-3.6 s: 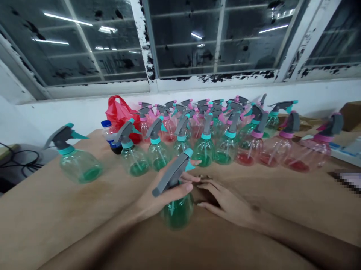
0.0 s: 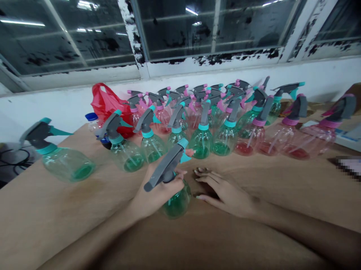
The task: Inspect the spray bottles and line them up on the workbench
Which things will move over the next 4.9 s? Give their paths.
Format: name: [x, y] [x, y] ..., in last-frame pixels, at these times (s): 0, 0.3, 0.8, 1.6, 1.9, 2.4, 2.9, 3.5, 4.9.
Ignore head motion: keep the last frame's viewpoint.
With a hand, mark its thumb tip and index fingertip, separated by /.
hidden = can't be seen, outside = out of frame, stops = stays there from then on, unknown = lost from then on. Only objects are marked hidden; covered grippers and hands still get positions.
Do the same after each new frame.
left hand: [182, 177]/[196, 157] [182, 176]/[194, 156] [176, 175]/[185, 173] [179, 175]/[188, 179] [179, 175]/[186, 180] [180, 174]/[189, 178] [178, 175]/[190, 166] [178, 175]/[184, 160] [179, 175]/[188, 156]

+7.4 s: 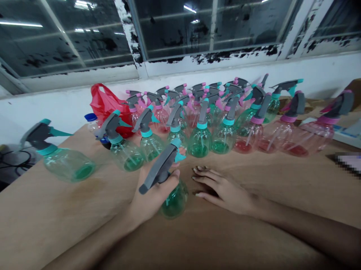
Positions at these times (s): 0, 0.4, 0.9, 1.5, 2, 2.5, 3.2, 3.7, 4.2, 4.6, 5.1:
green spray bottle with grey trigger head: hidden [171, 185] [170, 182] [158, 194] [88, 188] [95, 163] [94, 157] [94, 152] stops
green spray bottle with grey trigger head: [123, 145] [123, 145] [123, 145] [123, 145] [123, 145] [125, 153] [125, 153] [128, 202] [168, 218] [175, 202] [178, 191]
right hand: [199, 196]/[192, 180] [200, 196]/[193, 179] [199, 196]/[193, 179] [191, 193]/[187, 181] [120, 174]/[125, 154] [110, 163]/[126, 140] [111, 165]/[127, 142] [114, 229]/[135, 188] [151, 256]/[172, 189] [182, 239]/[185, 189] [202, 202]/[195, 176]

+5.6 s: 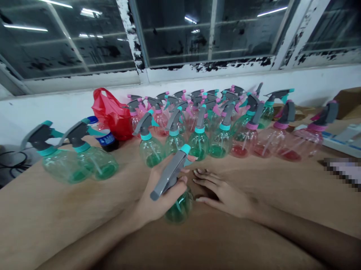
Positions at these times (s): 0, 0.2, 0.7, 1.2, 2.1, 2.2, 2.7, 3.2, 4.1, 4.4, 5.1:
left hand: [184, 181]/[197, 160] [184, 180]/[197, 159] [186, 180]/[196, 159] [186, 179]/[196, 158] [186, 176]/[194, 162] [186, 176]/[194, 160] [186, 176]/[193, 160] [186, 176]/[194, 161] [186, 175]/[193, 167] [186, 178]/[188, 179] [186, 175]/[193, 160]

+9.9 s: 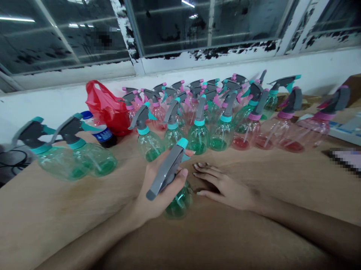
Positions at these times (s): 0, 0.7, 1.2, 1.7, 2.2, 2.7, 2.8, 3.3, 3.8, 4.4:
green spray bottle with grey trigger head: [175, 186] [174, 186] [174, 186] [172, 190] [174, 190] [174, 190] [174, 189] [173, 195] [139, 174] [112, 157]
left hand: [185, 168]/[191, 156] [184, 170]/[191, 157] [185, 169]/[193, 157] [186, 174]/[193, 173] [187, 174]/[195, 160] [185, 173]/[192, 163] [187, 173]/[187, 175] [183, 194]/[176, 170] unknown
right hand: [201, 195]/[193, 173] [201, 195]/[193, 174] [201, 195]/[193, 174] [201, 195]/[193, 174] [202, 195]/[194, 174] [202, 195]/[193, 174] [201, 194]/[193, 174] [202, 194]/[194, 175] [193, 186]/[188, 172] [144, 149]/[151, 131]

